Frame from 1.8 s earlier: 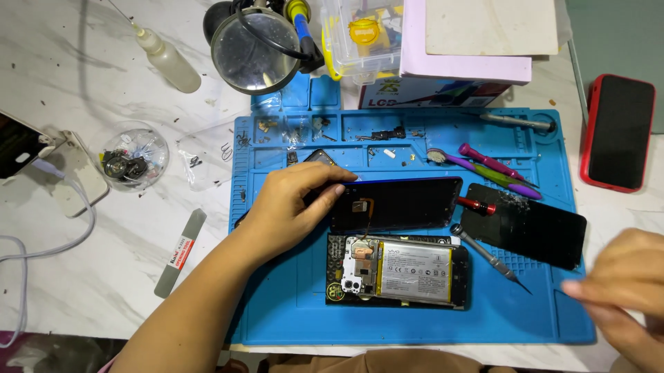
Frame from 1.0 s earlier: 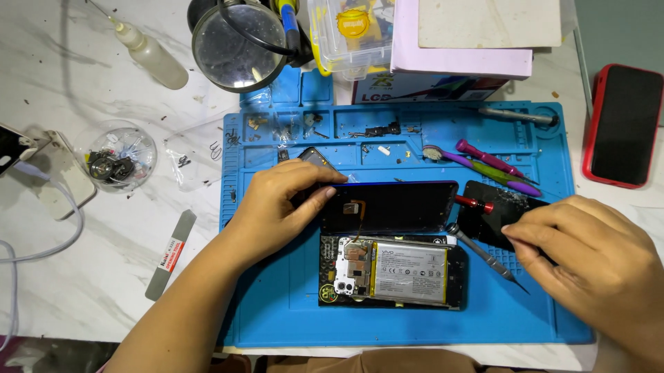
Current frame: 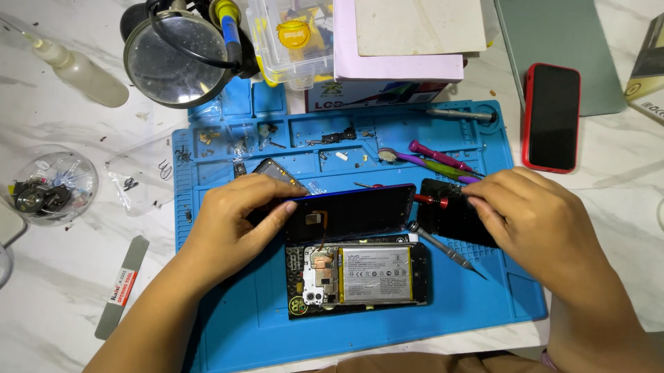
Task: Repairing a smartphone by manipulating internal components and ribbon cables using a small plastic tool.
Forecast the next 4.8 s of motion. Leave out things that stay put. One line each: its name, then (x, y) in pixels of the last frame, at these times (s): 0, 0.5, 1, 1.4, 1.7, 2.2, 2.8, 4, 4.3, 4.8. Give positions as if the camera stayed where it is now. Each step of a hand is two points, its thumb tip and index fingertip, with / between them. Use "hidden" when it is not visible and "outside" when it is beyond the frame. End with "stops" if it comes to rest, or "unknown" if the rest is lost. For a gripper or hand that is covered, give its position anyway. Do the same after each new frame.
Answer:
blue-edged phone frame with black panel and ribbon cable: (349, 213) (351, 246) (350, 262) (350, 263) (348, 262) (349, 244) (350, 251) stops
tiny clear zip bag: hidden (309, 211) (309, 211) (308, 210) (317, 201) (337, 210) (337, 212) (331, 208) stops
left hand: (294, 205)/(303, 195) (310, 263)/(312, 248) (313, 291)/(313, 271) (314, 289)/(312, 271) (313, 291)/(314, 269) (310, 271)/(316, 237) (312, 265)/(329, 235) stops
right hand: (472, 200)/(468, 193) (457, 200)/(453, 190) (371, 206)/(364, 200) (323, 203)/(313, 191) (334, 186)/(328, 179) (358, 192)/(360, 183) (350, 206)/(347, 204) (336, 212)/(328, 192) (336, 214)/(326, 195) (331, 218)/(320, 195)

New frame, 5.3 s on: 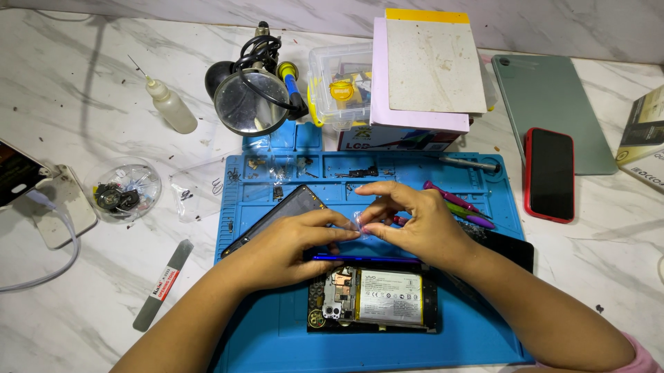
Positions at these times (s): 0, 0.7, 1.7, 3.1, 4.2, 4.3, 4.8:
blue-edged phone frame with black panel and ribbon cable: (370, 260) (363, 235) (347, 225) (350, 224) (354, 227) stops
tiny clear zip bag: (358, 223) (351, 206) stops
thin blue plastic strip: (362, 231) (419, 196) (356, 216) (359, 217) (363, 223) (362, 224) (372, 225)
left hand: (340, 264)/(357, 240) (337, 228)/(348, 218) (317, 215)/(340, 210) (324, 219)/(339, 208) stops
right hand: (365, 228)/(358, 193) (429, 177)/(438, 169) (364, 224)/(374, 220) (368, 215)/(370, 217) (365, 228)/(372, 230) (363, 225)/(363, 211) (380, 227)/(384, 219)

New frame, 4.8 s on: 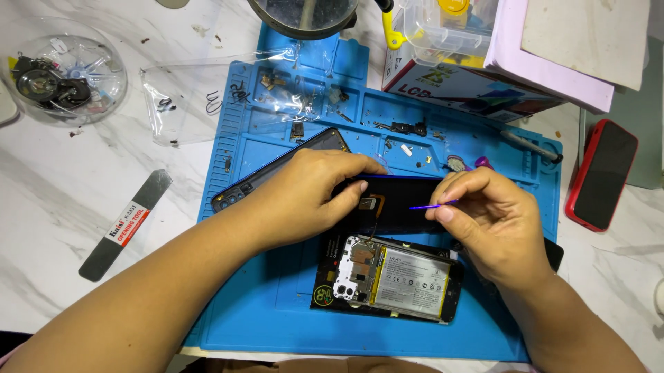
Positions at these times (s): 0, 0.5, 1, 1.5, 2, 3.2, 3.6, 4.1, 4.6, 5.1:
blue-edged phone frame with black panel and ribbon cable: (399, 205) (400, 206) (398, 207) (392, 210) (392, 212) (381, 206) stops
thin blue plastic strip: (427, 207) (436, 206) (399, 193) (390, 190) (390, 188) (382, 178) (383, 177) (380, 179) stops
left hand: (363, 187)/(385, 174) (364, 188)/(386, 176) (362, 188)/(385, 179) (369, 192)/(384, 187) (373, 196)/(382, 188) (361, 178)/(365, 172) stops
right hand: (439, 212)/(446, 204) (436, 209)/(450, 180) (402, 195)/(416, 200) (392, 193)/(409, 201) (394, 190)/(411, 201) (384, 181)/(395, 197) (384, 185)/(398, 201) (378, 187)/(392, 200) (379, 186)/(389, 201) (383, 185)/(390, 205)

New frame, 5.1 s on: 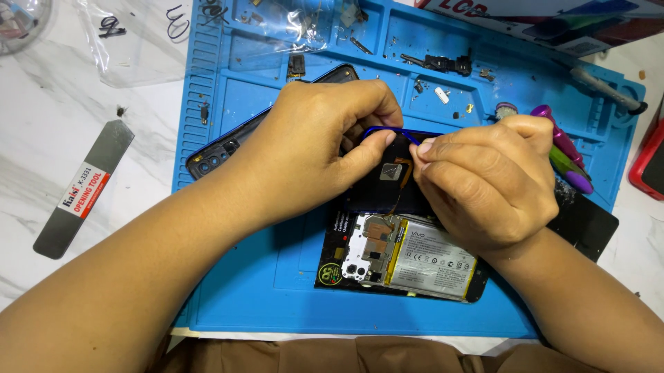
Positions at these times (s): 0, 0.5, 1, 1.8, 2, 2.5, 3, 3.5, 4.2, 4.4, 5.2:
blue-edged phone frame with black panel and ribbon cable: (411, 178) (412, 179) (419, 179) (427, 176) (428, 176) (430, 178) (437, 172) stops
left hand: (388, 139)/(393, 132) (395, 141)/(392, 132) (398, 146)/(395, 134) (398, 146)/(397, 136) (399, 147)/(398, 136) (400, 149)/(397, 136) (398, 143)/(393, 133) (399, 145)/(396, 135) (412, 142)/(403, 138) stops
right hand: (418, 146)/(425, 172) (412, 141)/(429, 166) (418, 134)/(442, 156) (421, 134)/(442, 136) (424, 136)/(440, 138) (427, 130)/(439, 145) (455, 129)/(475, 122) (452, 130)/(472, 135) (446, 150)/(478, 142) (450, 140)/(475, 143) (457, 139)/(488, 182)

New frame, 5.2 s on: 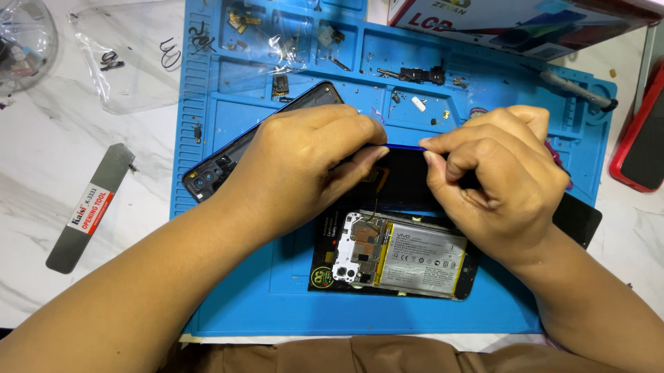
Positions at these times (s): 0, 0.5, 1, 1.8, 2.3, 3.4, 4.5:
blue-edged phone frame with black panel and ribbon cable: (411, 178) (409, 177) (408, 178) (408, 180) (405, 178) (405, 180) (415, 196)
left hand: (384, 150)/(376, 147) (380, 147)/(371, 146) (382, 149)/(373, 148) (383, 152)/(372, 151) (381, 149)/(368, 149) (383, 150)/(362, 153) (399, 169)/(404, 161)
right hand: (426, 145)/(456, 184) (429, 142)/(453, 171) (428, 139)/(453, 176) (428, 139)/(460, 196) (435, 134)/(446, 171) (424, 142)/(452, 173) (437, 163)/(450, 180)

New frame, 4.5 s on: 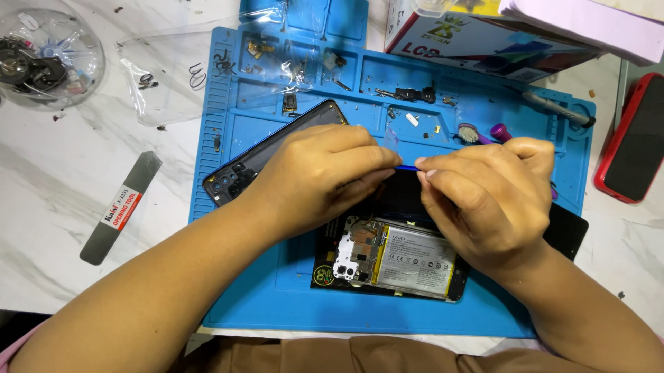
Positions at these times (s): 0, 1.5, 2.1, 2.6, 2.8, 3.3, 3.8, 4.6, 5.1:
left hand: (391, 172)/(395, 165) (355, 150)/(374, 140) (362, 149)/(372, 141) (360, 151)/(372, 142) (363, 157)/(373, 148) (377, 167)/(381, 153) (396, 153)/(389, 154) stops
right hand: (423, 166)/(434, 180) (405, 156)/(409, 155) (408, 163)/(418, 155) (403, 161)/(417, 154) (404, 155)/(415, 155) (404, 156)/(412, 156) (411, 160)/(415, 157) (421, 171)/(411, 169) (431, 177)/(405, 169)

